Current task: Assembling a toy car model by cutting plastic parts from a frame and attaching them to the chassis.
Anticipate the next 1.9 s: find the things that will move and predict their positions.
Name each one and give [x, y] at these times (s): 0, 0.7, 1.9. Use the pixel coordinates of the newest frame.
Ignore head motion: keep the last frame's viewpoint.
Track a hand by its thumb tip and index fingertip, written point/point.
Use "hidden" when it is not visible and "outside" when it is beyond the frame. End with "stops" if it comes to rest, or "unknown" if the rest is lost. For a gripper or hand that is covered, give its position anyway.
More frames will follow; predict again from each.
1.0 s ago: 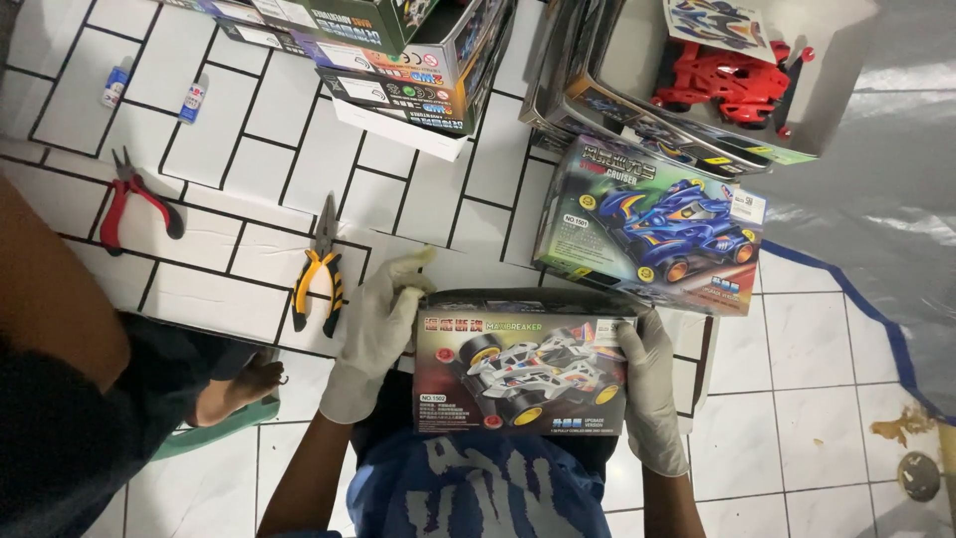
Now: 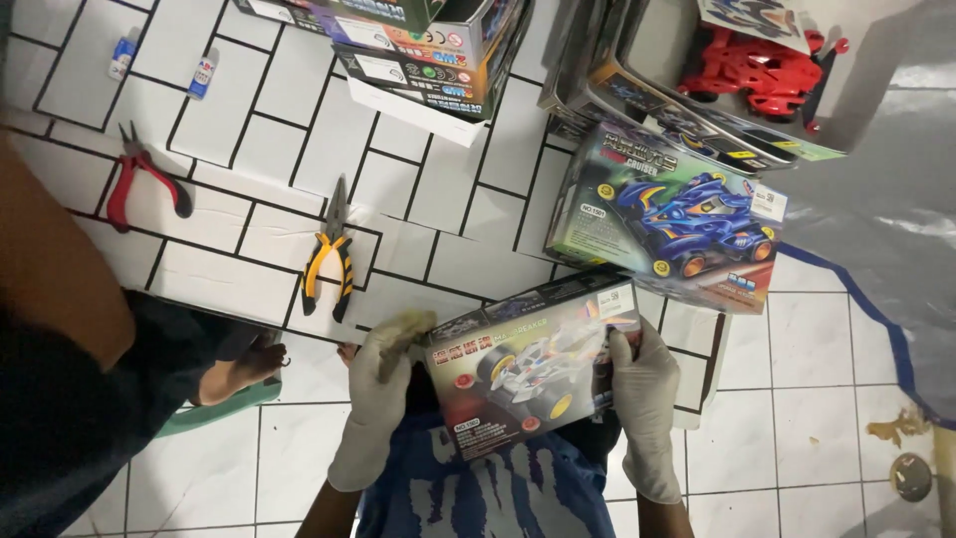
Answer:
left hand: [413, 351]/[408, 314] [424, 358]/[406, 299] [520, 341]/[525, 273]
right hand: [619, 337]/[612, 344] [617, 330]/[615, 345] [599, 350]/[605, 310]

